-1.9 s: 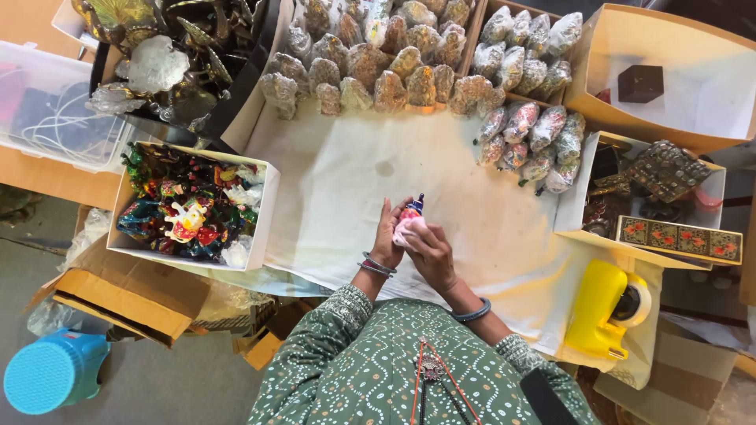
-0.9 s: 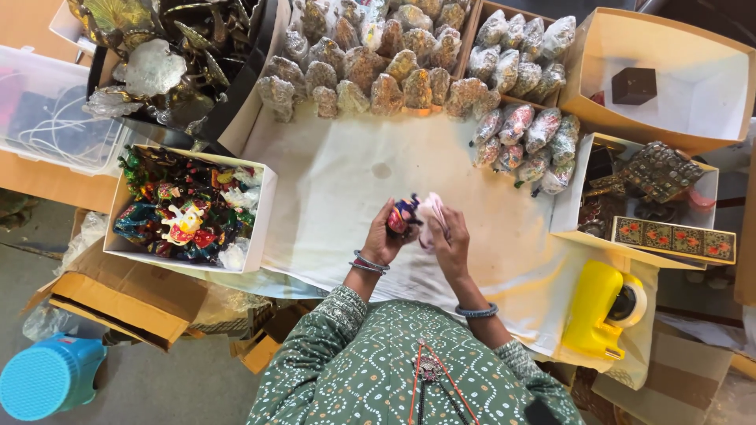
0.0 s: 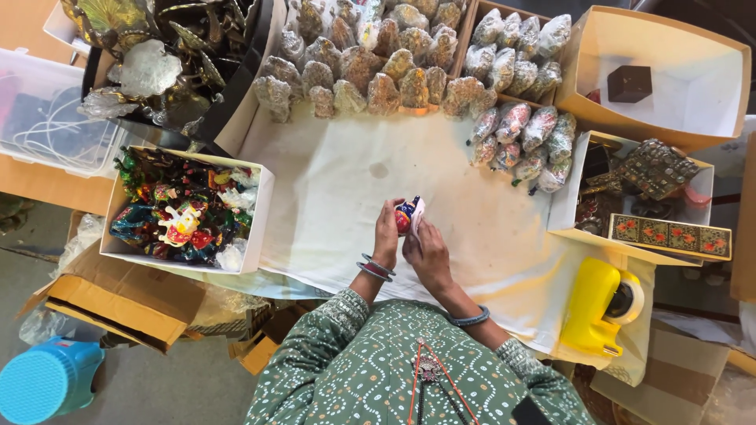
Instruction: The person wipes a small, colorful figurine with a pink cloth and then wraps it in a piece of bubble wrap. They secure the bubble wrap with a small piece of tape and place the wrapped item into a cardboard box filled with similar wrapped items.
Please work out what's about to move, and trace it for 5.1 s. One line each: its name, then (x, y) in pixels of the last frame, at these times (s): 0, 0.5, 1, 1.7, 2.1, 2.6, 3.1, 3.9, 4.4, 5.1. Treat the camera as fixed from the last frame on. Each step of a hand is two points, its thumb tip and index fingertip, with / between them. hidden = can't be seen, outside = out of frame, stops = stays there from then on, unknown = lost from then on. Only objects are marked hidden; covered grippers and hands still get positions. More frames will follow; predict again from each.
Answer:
blue and red elephant figurine: (404, 217) (421, 216) (412, 214) (422, 218) (422, 219) (418, 220) (427, 221) (408, 220) (421, 213) (406, 225)
pink cloth: (417, 218) (431, 205) (424, 215) (437, 219) (441, 217) (436, 208) (440, 226) (430, 213) (454, 207) (420, 241)
left hand: (386, 202)/(404, 200) (407, 208)/(423, 197) (405, 209)/(409, 196) (414, 208)/(420, 198) (409, 203)/(410, 204) (409, 210)/(410, 209) (411, 213)/(413, 211) (408, 216)/(408, 214) (401, 212)/(405, 208) (397, 203)/(409, 205)
right hand: (413, 238)/(420, 219) (418, 221)/(437, 200) (420, 228)/(428, 220) (414, 235)/(431, 223) (429, 230)/(439, 228) (442, 221)/(449, 207) (453, 206)/(437, 205) (425, 235)/(424, 218) (459, 219)/(457, 209) (407, 250)/(416, 241)

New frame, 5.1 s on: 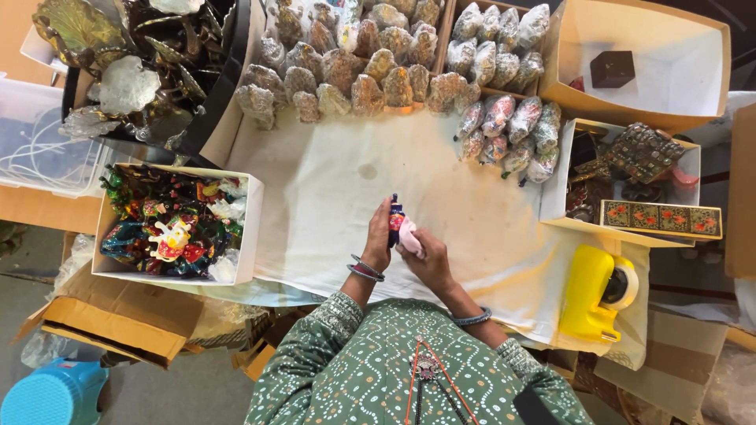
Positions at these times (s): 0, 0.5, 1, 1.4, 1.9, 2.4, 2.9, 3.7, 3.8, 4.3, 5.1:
blue and red elephant figurine: (396, 221) (398, 232) (414, 225) (408, 222) (401, 216) (404, 224) (398, 214) (400, 223) stops
pink cloth: (410, 236) (404, 205) (433, 204) (435, 212) (413, 226) (408, 213) (432, 212) (424, 232) (421, 244) (414, 211) (428, 223)
left hand: (385, 200)/(398, 200) (388, 204)/(412, 211) (420, 215)/(421, 227) (393, 205)/(411, 220) (385, 205)/(402, 212) (383, 207)/(414, 201) (371, 202)/(398, 200) (383, 201)/(401, 208) (383, 202)/(399, 208) (387, 198)/(412, 211) (383, 203)/(406, 215)
right hand: (398, 246)/(407, 237) (408, 216)/(406, 198) (426, 194)/(435, 207) (450, 202)/(440, 208) (412, 237)/(414, 224) (403, 227)/(401, 212) (430, 222)/(432, 212) (424, 228)/(418, 221) (420, 231)/(412, 224) (421, 225)/(416, 208) (420, 223)/(424, 229)

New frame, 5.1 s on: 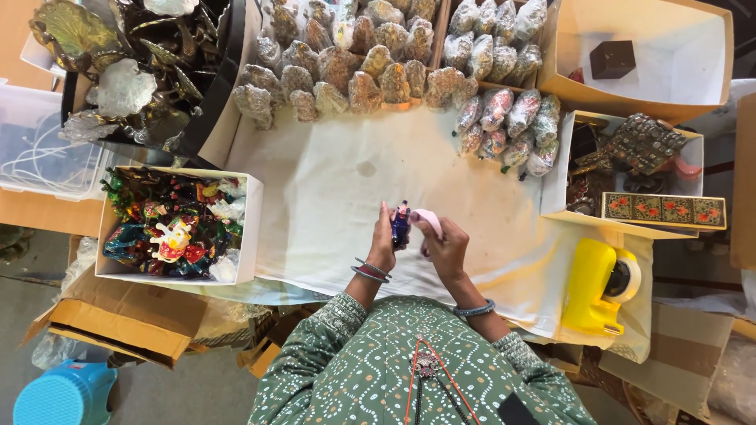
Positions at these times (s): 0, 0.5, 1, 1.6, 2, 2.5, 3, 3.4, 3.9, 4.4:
blue and red elephant figurine: (400, 224) (393, 215) (386, 220) (390, 219) (390, 214) (396, 211) (401, 202) (393, 189) stops
pink cloth: (428, 222) (398, 234) (417, 221) (405, 220) (405, 208) (421, 205) (416, 224) (433, 202) (387, 191) (403, 173)
left hand: (383, 202)/(406, 214) (380, 199)/(398, 213) (376, 198)/(399, 207) (376, 199)/(399, 199) (374, 190)/(400, 178) (395, 203)/(397, 194) (407, 210)/(397, 187) (398, 196)/(387, 179) (396, 207)/(387, 190) (391, 209)/(387, 187)
right hand: (420, 222)/(424, 228) (399, 246)/(395, 224) (416, 234)/(414, 222) (395, 230)/(406, 215) (401, 212)/(398, 198) (418, 193)/(416, 195) (413, 219)/(416, 212) (436, 193)/(438, 188) (382, 182)/(385, 181) (402, 161)/(397, 165)

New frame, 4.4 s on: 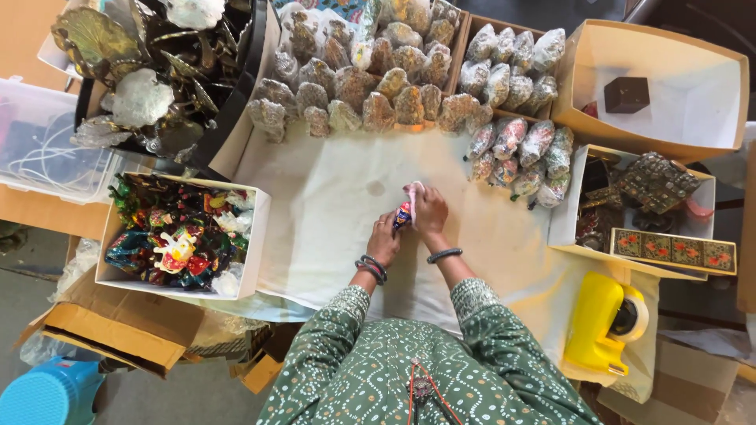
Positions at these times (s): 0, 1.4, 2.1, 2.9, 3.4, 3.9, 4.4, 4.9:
pink cloth: (413, 197) (405, 211) (419, 225) (438, 227) (414, 213) (430, 241) (401, 218) (416, 225)
left hand: (399, 231)/(396, 209) (402, 225)/(396, 203) (402, 219)/(397, 206) (409, 219)/(408, 216) (409, 221)/(407, 219) (410, 219)/(407, 215) (405, 228)/(406, 213) (408, 221)/(407, 212)
right hand: (413, 185)/(408, 188) (398, 189)/(406, 193) (403, 235)/(421, 217) (435, 215)/(435, 210) (411, 210)/(412, 200) (425, 245)/(428, 235) (394, 213)/(392, 203) (407, 216)/(415, 212)

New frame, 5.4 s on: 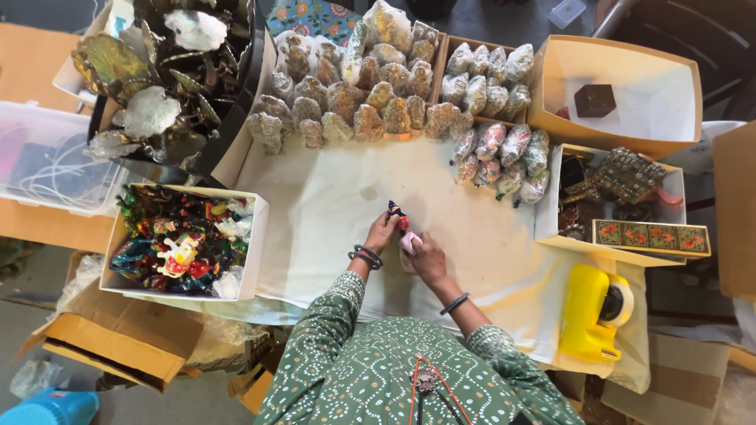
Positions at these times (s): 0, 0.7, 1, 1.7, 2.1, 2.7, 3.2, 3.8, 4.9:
blue and red elephant figurine: (399, 217) (402, 235) (402, 240) (405, 243) (398, 237) (398, 237) (402, 232) (408, 219) (403, 207)
pink cloth: (410, 246) (412, 250) (414, 251) (414, 269) (428, 244) (432, 247) (416, 256) (482, 284) (492, 263)
left hand: (397, 214)/(397, 213) (399, 223)/(403, 220) (401, 227)/(405, 222) (394, 222)/(405, 231) (381, 214)/(397, 220) (387, 220)/(395, 222) (388, 223)/(390, 217) (399, 224)/(394, 203) (380, 269)/(376, 255)
right hand: (404, 247)/(411, 239) (414, 236)/(412, 230) (416, 239)/(415, 233) (407, 263)/(406, 261) (427, 238)/(424, 235) (432, 235)/(431, 230) (403, 246)/(409, 239) (475, 277)/(488, 274) (505, 301)/(524, 290)

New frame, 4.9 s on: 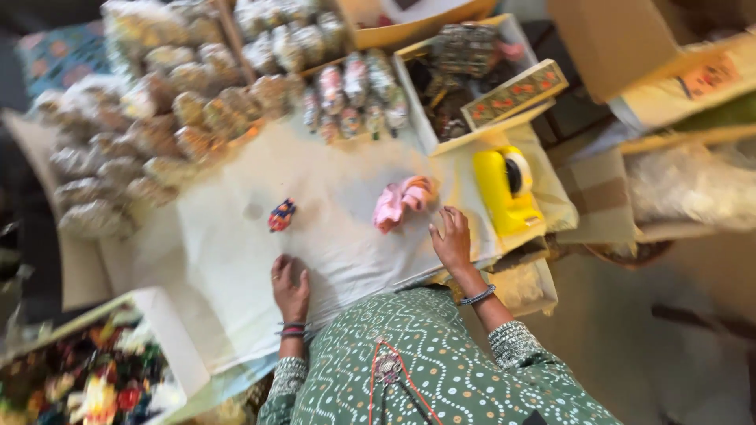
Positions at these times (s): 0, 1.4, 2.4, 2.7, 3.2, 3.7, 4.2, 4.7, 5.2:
pink cloth: (400, 202) (406, 187) (382, 206) stops
clear plastic wrap piece: hidden (161, 376) (158, 301) (196, 264) (217, 272) (108, 362) (164, 374) (175, 367) (142, 399)
clear plastic wrap piece: (105, 351) (105, 351) (105, 351) (105, 351) (105, 351) (105, 351) (105, 351) (109, 345) (143, 320)
left hand: (303, 271)/(292, 260) (175, 375)/(162, 373) (155, 312)/(146, 292) (239, 323)/(171, 301) (200, 309)/(205, 305) (112, 377)/(94, 352) (206, 374)/(197, 369) (214, 349)/(213, 365) (189, 315)/(113, 319)
right hand: (429, 229)/(440, 210) (379, 198)/(383, 184) (194, 293)/(187, 281) (221, 257)/(223, 253) (252, 231)/(252, 227) (166, 329)/(138, 326) (222, 373)/(192, 363) (179, 322)/(163, 316) (192, 260)/(187, 248)

